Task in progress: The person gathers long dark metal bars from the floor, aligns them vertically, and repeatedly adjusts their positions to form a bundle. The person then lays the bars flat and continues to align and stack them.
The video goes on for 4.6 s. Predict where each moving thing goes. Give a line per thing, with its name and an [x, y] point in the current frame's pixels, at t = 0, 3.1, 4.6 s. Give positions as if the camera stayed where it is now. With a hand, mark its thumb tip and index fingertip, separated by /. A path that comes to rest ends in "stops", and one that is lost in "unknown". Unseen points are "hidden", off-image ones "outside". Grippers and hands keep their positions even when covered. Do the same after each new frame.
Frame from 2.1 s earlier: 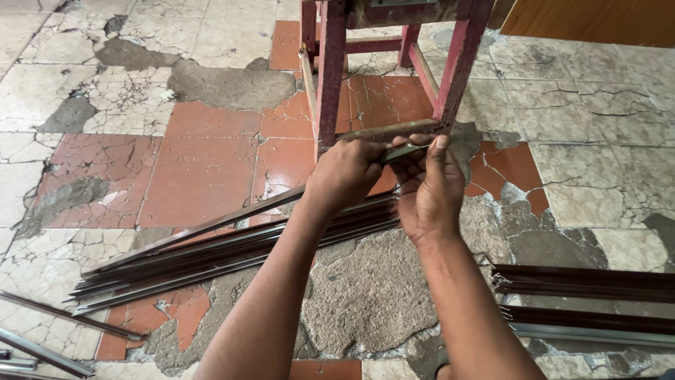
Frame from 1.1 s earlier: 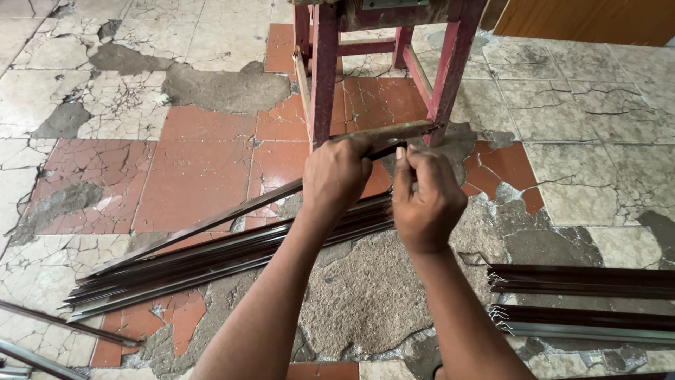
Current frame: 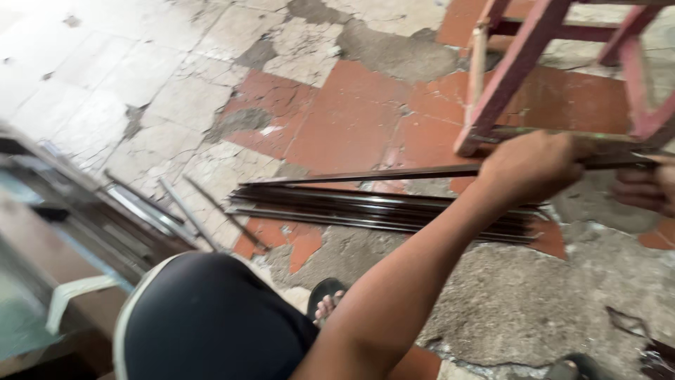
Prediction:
long dark metal bar: [422, 172] [365, 162] [368, 147]
left hand: [576, 167]/[596, 152] [534, 133]/[532, 133] [533, 114]/[532, 109]

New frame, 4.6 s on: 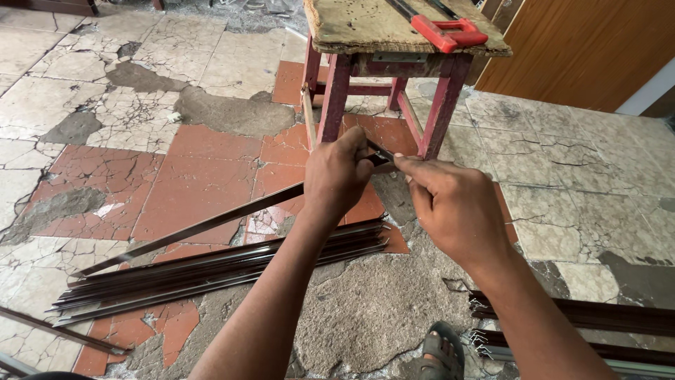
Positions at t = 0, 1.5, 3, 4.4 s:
long dark metal bar: [234, 214] [231, 202] [208, 214] [201, 236]
metal file with red handle: [392, 158] [361, 212] [365, 196] [362, 186]
left hand: [359, 159]/[357, 156] [344, 199]/[341, 201] [340, 185]/[332, 175] [342, 174]/[333, 167]
right hand: [411, 179]/[398, 161] [371, 229]/[365, 211] [371, 215]/[368, 187] [364, 204]/[363, 176]

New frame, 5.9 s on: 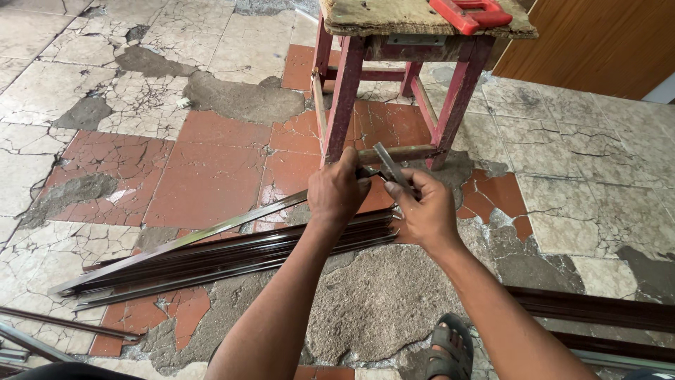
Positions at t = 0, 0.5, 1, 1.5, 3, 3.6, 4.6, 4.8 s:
metal file with red handle: [393, 170] [398, 172] [407, 166] hidden [403, 302] stops
left hand: [363, 175]/[352, 164] [367, 177]/[359, 168] [372, 187]/[367, 176] [362, 180]/[356, 172] [364, 190]/[354, 176] [362, 193]/[356, 186] [357, 178]/[348, 173] [350, 189]/[350, 186]
right hand: [386, 182]/[385, 177] [388, 183]/[385, 180] [398, 184]/[389, 183] [369, 278]/[370, 288] [394, 187]/[380, 199] [398, 196]/[358, 201] [379, 182]/[378, 176] [384, 184]/[372, 186]

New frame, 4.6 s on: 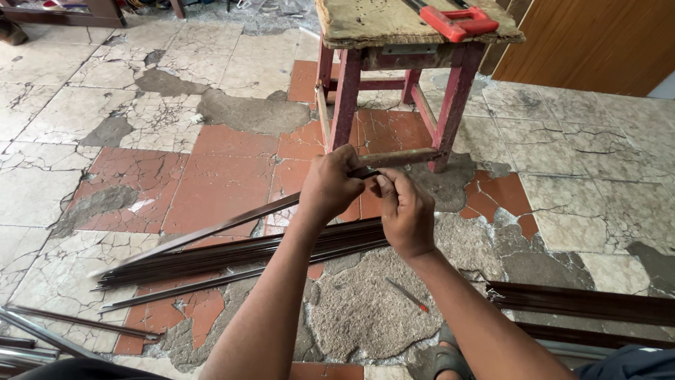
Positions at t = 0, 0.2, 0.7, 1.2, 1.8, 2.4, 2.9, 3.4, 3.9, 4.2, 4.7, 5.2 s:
long dark metal bar: [234, 222] [237, 222] [234, 219] [241, 221] [235, 224] [241, 222] [240, 224] [241, 224] [250, 210] [265, 205] [257, 218] [259, 212]
left hand: [358, 178]/[350, 174] [353, 189]/[353, 186] [352, 181]/[347, 178] [354, 189]/[353, 186] [351, 187]/[349, 182] [359, 190]/[357, 181] [362, 191]/[359, 183] [361, 193]/[359, 186] [365, 193]/[364, 189] [362, 201]/[367, 192] [305, 244]/[311, 215] [309, 246]/[310, 220]
right hand: [379, 180]/[377, 174] [383, 182]/[373, 185] [371, 191]/[372, 178] [387, 178]/[376, 183] [380, 182]/[373, 183] [396, 173]/[389, 167] [385, 180]/[380, 175] [394, 207]/[393, 206] [351, 265]/[351, 260] [344, 215]/[336, 216] [342, 226]/[340, 225] [337, 260]/[337, 232]

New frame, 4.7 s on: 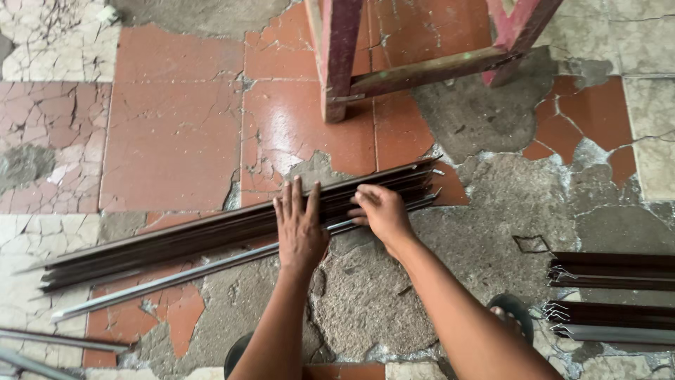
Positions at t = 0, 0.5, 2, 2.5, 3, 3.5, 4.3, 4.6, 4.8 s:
long dark metal bar: [232, 216] [236, 202] stops
bundle of long dark metal bars: [241, 234] [242, 232] [239, 247] stops
left hand: [310, 223]/[314, 183] [317, 222]/[315, 187] [310, 225]/[300, 196] [319, 248]/[311, 220] [320, 235]/[314, 205] [319, 254]/[316, 227] [315, 255]/[309, 228] stops
right hand: [359, 195]/[356, 189] [354, 236]/[352, 200] [346, 233]/[357, 200] [348, 238]/[354, 199] [352, 234]/[360, 211] [354, 236]/[360, 219] [354, 237]/[358, 216] [357, 236]/[357, 218] [356, 239]/[357, 223]

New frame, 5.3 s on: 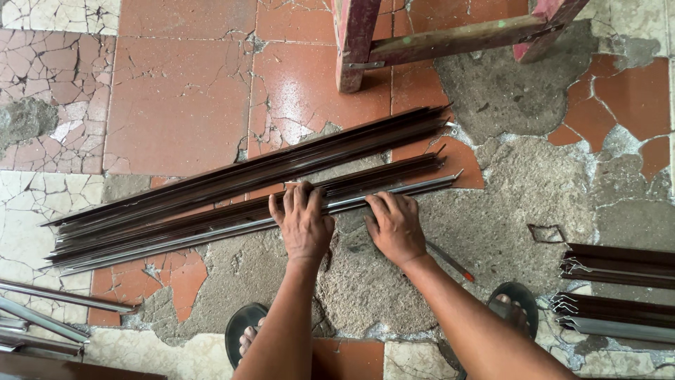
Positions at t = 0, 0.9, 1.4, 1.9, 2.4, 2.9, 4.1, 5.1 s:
bundle of long dark metal bars: [251, 214] [251, 222] [254, 228] [266, 233] [263, 218] [262, 201] [250, 189] [260, 186]
long dark metal bar: hidden [245, 217] [252, 218] [265, 215] [259, 197] [261, 191] [247, 179] [258, 179]
long shiny metal bar: [258, 225] [255, 230] [258, 231] [270, 238] [267, 227] [267, 225] [255, 221] [266, 227]
left hand: [319, 216]/[319, 193] [323, 198]/[318, 187] [313, 205]/[306, 185] [290, 261]/[282, 226] [294, 239]/[277, 208] [295, 246]/[279, 216] [299, 238]/[274, 198] [293, 239]/[278, 201]
right hand: [365, 218]/[370, 195] [366, 195]/[364, 178] [378, 190]/[374, 173] [370, 184]/[371, 174] [364, 179]/[369, 163] [368, 179]/[373, 164] [335, 165]/[330, 130] [338, 167]/[340, 155]

